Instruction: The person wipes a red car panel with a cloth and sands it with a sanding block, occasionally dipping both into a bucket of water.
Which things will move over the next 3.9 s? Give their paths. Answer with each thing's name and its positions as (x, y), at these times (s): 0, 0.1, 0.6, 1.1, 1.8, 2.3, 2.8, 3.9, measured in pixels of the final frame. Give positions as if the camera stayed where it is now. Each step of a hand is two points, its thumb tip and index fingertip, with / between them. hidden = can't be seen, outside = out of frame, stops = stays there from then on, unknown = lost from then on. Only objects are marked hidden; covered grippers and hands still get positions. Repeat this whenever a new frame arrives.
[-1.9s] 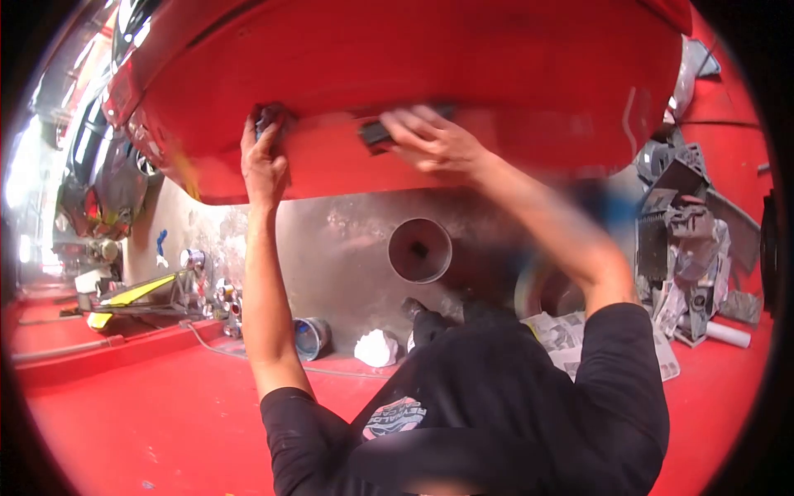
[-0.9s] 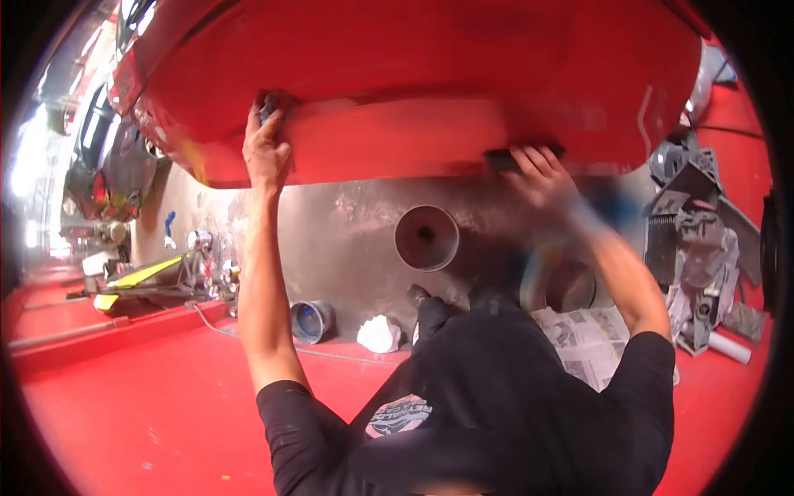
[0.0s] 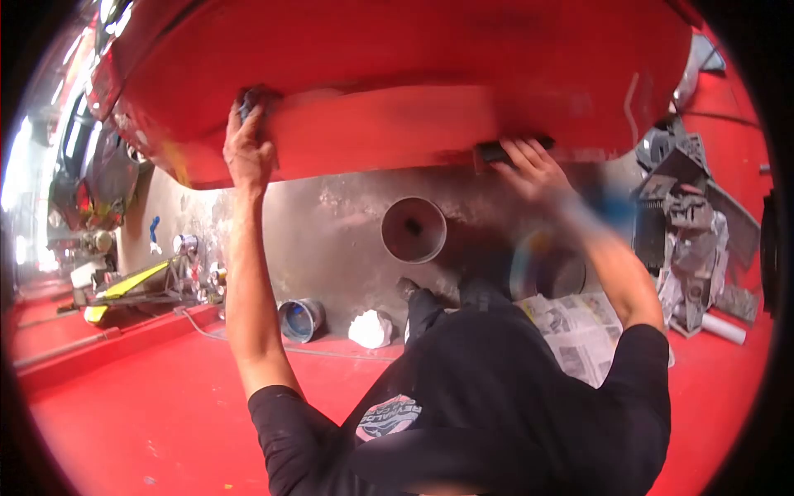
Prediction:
light blue cloth: (249, 104) (251, 104) (250, 105) (247, 107) (249, 107) (249, 106) (247, 112) (188, 130)
black sanding block: (514, 150) (471, 142) (387, 123) (399, 109) (508, 131) (462, 139) (358, 143) (280, 168)
left hand: (259, 141)/(263, 100) (259, 139)/(263, 97) (260, 140)/(262, 99) (255, 142)/(258, 103) (253, 142)/(258, 104) (256, 137)/(258, 99) (253, 141)/(260, 111) (196, 152)/(194, 128)
right hand: (495, 168)/(485, 155) (466, 169)/(450, 157) (394, 156)/(374, 143) (418, 131)/(402, 120) (493, 156)/(484, 147) (457, 165)/(445, 155) (365, 171)/(351, 157) (286, 192)/(271, 180)

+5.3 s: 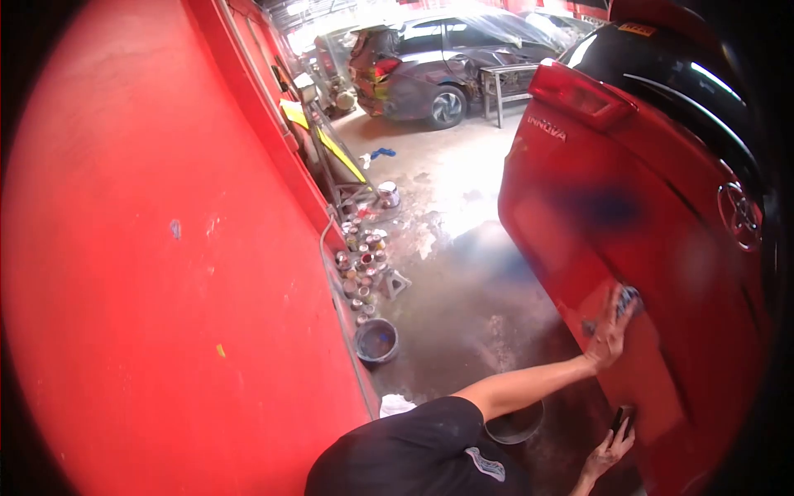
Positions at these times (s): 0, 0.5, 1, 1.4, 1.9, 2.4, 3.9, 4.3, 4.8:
light blue cloth: (627, 301) (662, 399) (564, 279) (622, 337) (673, 457) (621, 335) outside outside outside
black sanding block: (620, 422) (602, 446) (602, 447) (612, 461) outside (606, 485) hidden hidden outside
left hand: (620, 325)/(632, 295) (639, 411)/(648, 410) (569, 293)/(567, 271) (612, 356)/(627, 333) (657, 466)/(668, 469) (611, 346)/(623, 332) outside (596, 488)/(604, 493) outside
right hand: (613, 431)/(629, 419) (593, 455)/(605, 441) (588, 459)/(604, 446) (597, 472)/(613, 463) (607, 494)/(622, 487) (601, 487)/(613, 481) outside outside outside

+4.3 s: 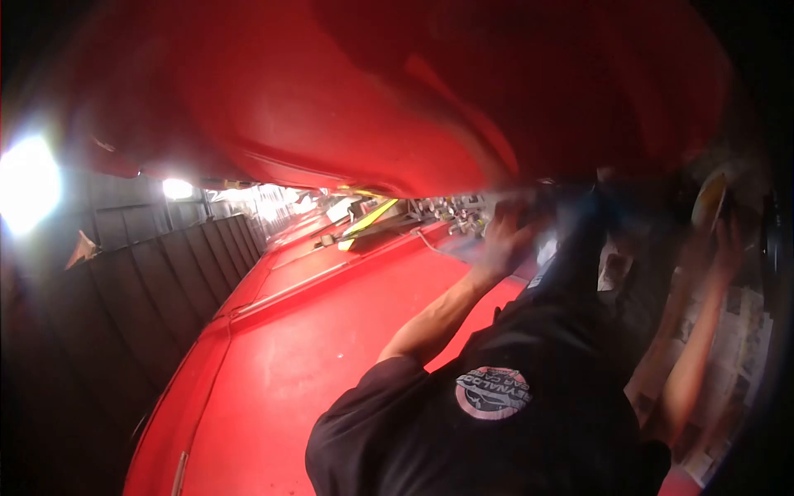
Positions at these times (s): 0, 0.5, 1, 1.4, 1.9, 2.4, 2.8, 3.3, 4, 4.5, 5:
light blue cloth: (547, 220) (576, 234) (609, 259) (523, 317) (514, 321) (471, 279) (438, 276) (406, 264) (352, 242) (359, 248) (289, 314)
black sanding block: hidden (605, 247) (601, 269) (522, 317) (515, 318) (475, 283) (442, 278) (412, 269) (358, 242) (363, 257) (361, 240)
left hand: (527, 228)/(549, 218) (566, 252)/(568, 226) (428, 210)/(410, 199) (369, 211)/(359, 206) (365, 210)/(353, 200) (359, 200)/(349, 194) (357, 207)/(342, 198) (374, 228)/(353, 220) (353, 242)/(350, 234) (353, 245)/(350, 235) (289, 334)/(292, 329)
right hand: (722, 234)/(721, 216) (624, 227)/(611, 211) (625, 277)/(605, 235) (519, 350)/(528, 314) (505, 337)/(521, 317) (466, 305)/(468, 274) (437, 299)/(432, 265) (409, 281)/(402, 263) (359, 250)/(354, 235) (355, 265)/(361, 244) (373, 249)/(347, 238)

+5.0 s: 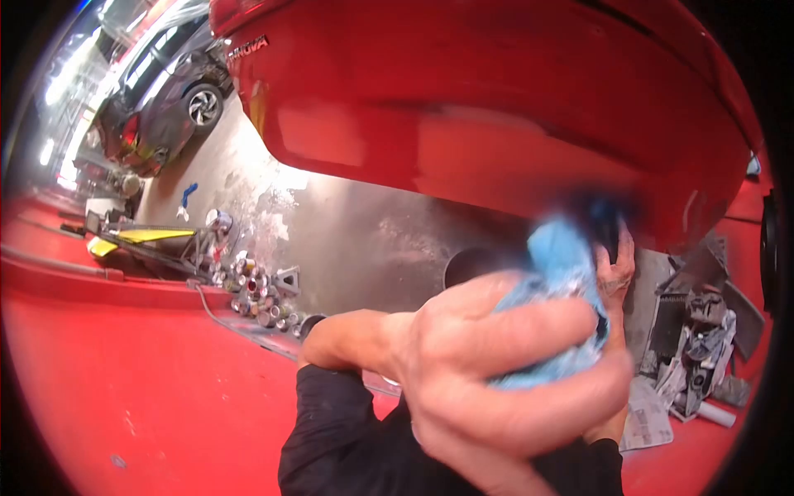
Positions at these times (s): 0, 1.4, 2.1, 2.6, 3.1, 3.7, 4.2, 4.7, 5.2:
light blue cloth: (556, 304) (524, 88) (515, 88) (518, 90) (518, 93) (515, 90) (520, 92) (520, 93) (514, 95)
black sanding block: (605, 227) (589, 194) (630, 219) (609, 176) (619, 167) (647, 215) (632, 181) (597, 168) (587, 187)
left hand: (590, 426)/(581, 393) (524, 109)/(541, 68) (507, 112)/(527, 69) (508, 114)/(531, 67) (511, 114)/(528, 67) (506, 113)/(527, 68) (512, 111)/(531, 67) (513, 113)/(531, 68) (508, 111)/(520, 67)
right hand: (601, 244)/(618, 214) (581, 213)/(574, 194) (617, 230)/(612, 212) (607, 198)/(602, 182) (613, 182)/(609, 168) (634, 221)/(631, 207) (623, 194)/(623, 181) (590, 183)/(589, 164) (582, 214)/(576, 194)

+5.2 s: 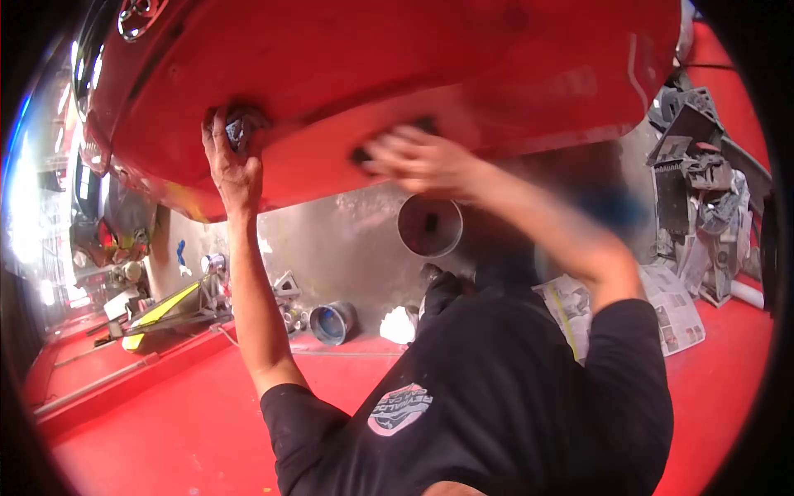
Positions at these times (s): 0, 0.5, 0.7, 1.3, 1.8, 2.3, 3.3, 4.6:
light blue cloth: (239, 130) (233, 135) (232, 138) (198, 164) (194, 167) (187, 175) (189, 179) (192, 180)
black sanding block: (395, 141) (434, 149) (381, 146) (298, 162) (324, 168) (341, 182) (268, 200) (225, 195)
left hand: (249, 145)/(223, 106) (245, 155)/(223, 112) (242, 149)/(220, 112) (210, 171)/(186, 144) (206, 177)/(181, 153) (199, 188)/(175, 165) (201, 187)/(178, 166) (200, 187)/(182, 168)
right hand: (405, 174)/(378, 162) (435, 177)/(412, 165) (386, 174)/(358, 164) (315, 182)/(288, 173) (333, 188)/(305, 181) (349, 194)/(327, 187) (279, 215)/(259, 206) (239, 211)/(219, 205)

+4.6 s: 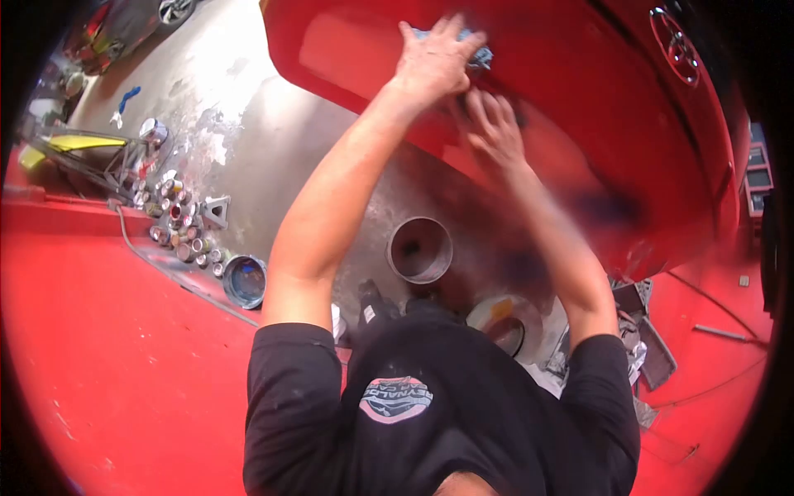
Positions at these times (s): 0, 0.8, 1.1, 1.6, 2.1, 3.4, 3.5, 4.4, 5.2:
black sanding block: (486, 110) (523, 131) (553, 188) (559, 171) (534, 129) (543, 132) (563, 180) (544, 206) (512, 182)
left hand: (460, 66)/(481, 36) (446, 57)/(478, 30) (445, 53)/(473, 26) (449, 58)/(480, 33) (454, 59)/(479, 30) (439, 58)/(482, 27) (442, 61)/(482, 31) stops
right hand: (470, 132)/(458, 103) (508, 145)/(497, 118) (541, 189)/(536, 165) (547, 187)/(542, 163) (522, 147)/(510, 120) (539, 156)/(530, 131) (550, 192)/(545, 171) (532, 218)/(528, 198) (501, 201)/(495, 175)

